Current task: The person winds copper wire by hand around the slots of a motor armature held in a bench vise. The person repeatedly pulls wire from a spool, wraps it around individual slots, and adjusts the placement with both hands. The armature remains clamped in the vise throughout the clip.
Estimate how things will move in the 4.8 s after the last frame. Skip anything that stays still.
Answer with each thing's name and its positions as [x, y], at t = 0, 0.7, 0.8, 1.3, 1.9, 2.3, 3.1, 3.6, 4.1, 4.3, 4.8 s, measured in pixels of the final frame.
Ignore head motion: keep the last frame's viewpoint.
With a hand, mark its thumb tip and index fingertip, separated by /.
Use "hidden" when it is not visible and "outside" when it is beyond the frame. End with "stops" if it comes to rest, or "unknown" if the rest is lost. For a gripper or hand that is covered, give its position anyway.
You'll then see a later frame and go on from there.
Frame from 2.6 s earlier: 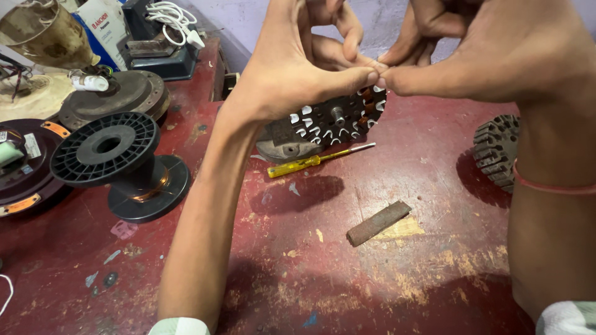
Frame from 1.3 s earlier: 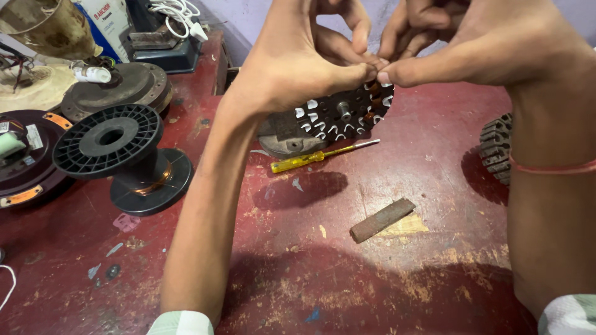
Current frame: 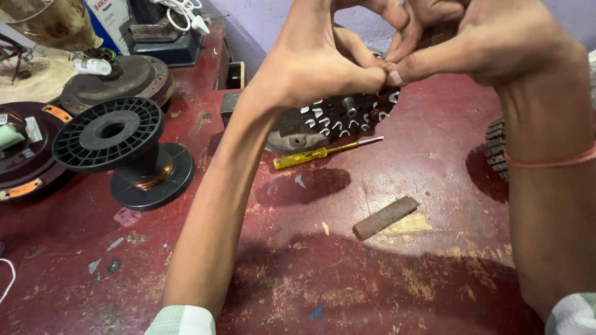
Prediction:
thin copper wire strand: [389, 71] [390, 72] [391, 72] [403, 57] [380, 72] [364, 55] [355, 57] [372, 59] [358, 51] [359, 50] [362, 53]
left hand: [382, 73]/[388, 12] [383, 77]/[388, 10] [385, 76]/[387, 5] [393, 78]/[392, 13] [371, 61]/outside [350, 52]/[347, 19] [347, 56]/[353, 7] [352, 56]/[359, 42] [349, 49]/[359, 41] [347, 49]/[361, 42] [352, 41]/[363, 36]
right hand: [402, 71]/[462, 30] [398, 76]/[457, 29] [398, 73]/[458, 27] [399, 76]/[462, 34] [392, 80]/[392, 39] [366, 57]/[366, 39] [367, 52]/[370, 45] [382, 53]/[383, 31] [368, 51]/[376, 44] [373, 47]/[378, 47] [373, 50]/[377, 34]

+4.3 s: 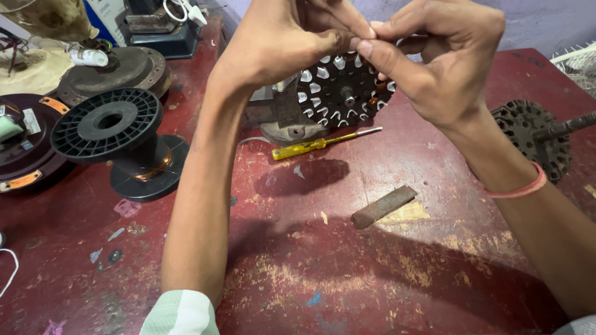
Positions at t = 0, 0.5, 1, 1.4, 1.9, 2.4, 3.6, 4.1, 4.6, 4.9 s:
thin copper wire strand: [359, 41] [363, 45] [367, 37] [367, 43] [368, 43] [368, 43] [371, 43] [367, 45] [369, 57] [380, 69]
left hand: [348, 41]/[362, 33] [352, 32]/[364, 28] [355, 33]/[370, 28] [359, 40]/[371, 29] [362, 36]/[371, 32] [363, 35]/[375, 33] [367, 33]/[376, 30] [360, 39]/[372, 33] [345, 37]/[360, 41] [335, 27]/[353, 38]
right hand: [374, 39]/[379, 39] [374, 42]/[378, 25] [378, 30]/[378, 18] [375, 38]/[381, 33] [375, 45]/[378, 39] [374, 47]/[378, 44] [380, 47]/[377, 46] [370, 42]/[373, 44] [373, 53]/[375, 38] [395, 68]/[386, 57]

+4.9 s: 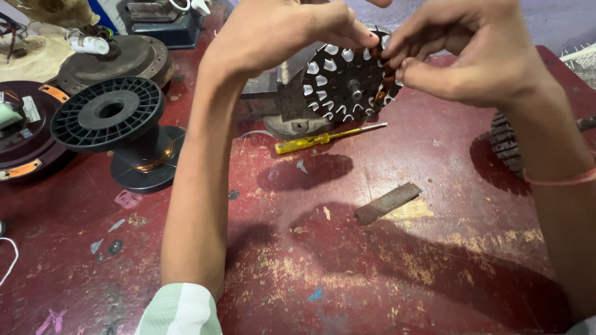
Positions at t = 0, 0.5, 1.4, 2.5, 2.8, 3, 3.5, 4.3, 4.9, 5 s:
thin copper wire strand: [391, 61] [423, 85] [452, 83] [387, 35] [390, 14] [394, 12] [393, 7] [405, 15] [386, 61] [381, 70]
left hand: [348, 16]/[366, 28] [327, 19]/[348, 13] outside/[315, 9] [344, 22]/[329, 18] [345, 46]/[343, 21] [346, 33]/[350, 17] [352, 4]/[327, 38] [350, 20]/[348, 25] [340, 57]/[347, 24] [339, 57]/[346, 23]
right hand: [407, 61]/[399, 50] [447, 86]/[429, 78] [485, 71]/[467, 79] [409, 36]/[394, 21] outside outside outside [432, 4]/outside [430, 60]/[410, 47] [416, 71]/[393, 66]

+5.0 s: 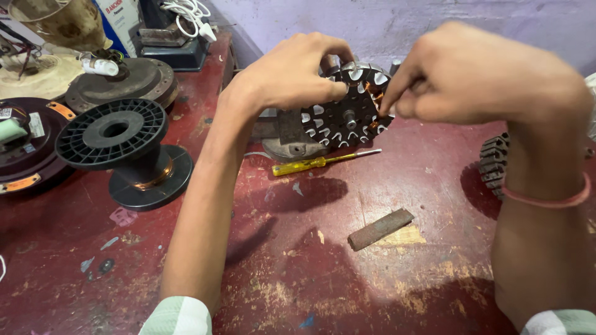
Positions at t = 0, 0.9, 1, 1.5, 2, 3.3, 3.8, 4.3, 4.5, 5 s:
thin copper wire strand: [375, 102] [354, 92] [360, 94] [351, 105] [351, 106] [351, 112] [348, 68] [336, 59] [340, 63] [353, 64]
left hand: [337, 90]/[344, 59] [344, 88]/[354, 84] [321, 51]/[340, 48] outside outside [318, 83]/[346, 83] [335, 92]/[344, 102] [336, 82]/[345, 100] [336, 79]/[344, 96] [339, 55]/[326, 89]
right hand: [407, 105]/[386, 99] [370, 102]/[366, 88] [379, 96]/[374, 83] [357, 109]/[358, 100] [360, 107]/[361, 99] [360, 128]/[351, 118] [362, 56]/[360, 41] [337, 52]/[339, 43] [351, 60]/[351, 57] [359, 72]/[354, 70]

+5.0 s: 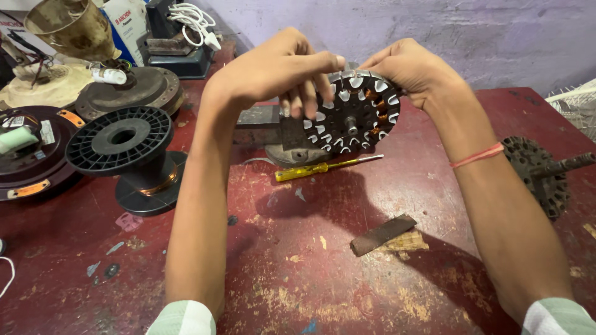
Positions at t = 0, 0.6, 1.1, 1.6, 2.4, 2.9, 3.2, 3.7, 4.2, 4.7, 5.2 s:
thin copper wire strand: [355, 70] [380, 62] [382, 69] [367, 111] [358, 125] [356, 121] [357, 121] [362, 117] [353, 64] [336, 66] [353, 66]
left hand: [341, 62]/[328, 95] [346, 93]/[344, 82] [347, 98]/[344, 79] [351, 125]/[337, 84] [368, 134]/[345, 73] [360, 120]/[346, 76] [361, 120]/[347, 78] [363, 89]/[341, 80] [354, 96]/[337, 53] [345, 95]/[336, 45] [347, 96]/[348, 57]
right hand: [361, 78]/[356, 76] [392, 59]/[403, 48] [393, 64]/[402, 54] [382, 119]/[382, 110] [368, 122]/[359, 113] [372, 118]/[357, 110] [375, 119]/[358, 111] [378, 117]/[362, 108] [355, 51]/[361, 39] [338, 52]/[342, 44] [354, 64]/[355, 60]

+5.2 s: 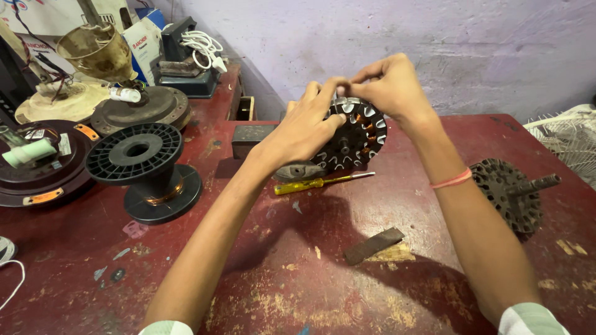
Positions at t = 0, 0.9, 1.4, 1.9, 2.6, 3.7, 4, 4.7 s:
thin copper wire strand: [347, 89] [362, 116] [357, 132] [347, 144] [335, 77] [370, 112] [358, 145] [365, 107]
left hand: [341, 117]/[342, 82] [342, 117]/[343, 97] [355, 139]/[345, 88] [345, 107]/[338, 77] [335, 112]/[328, 65] [343, 123]/[343, 97] [359, 125]/[342, 94] [345, 111]/[337, 80]
right hand: [348, 88]/[349, 84] [370, 119]/[372, 108] [357, 135]/[364, 129] [357, 146]/[347, 139] [340, 62]/[348, 56] [384, 113]/[392, 99] [360, 150]/[365, 137] [381, 106]/[386, 96]

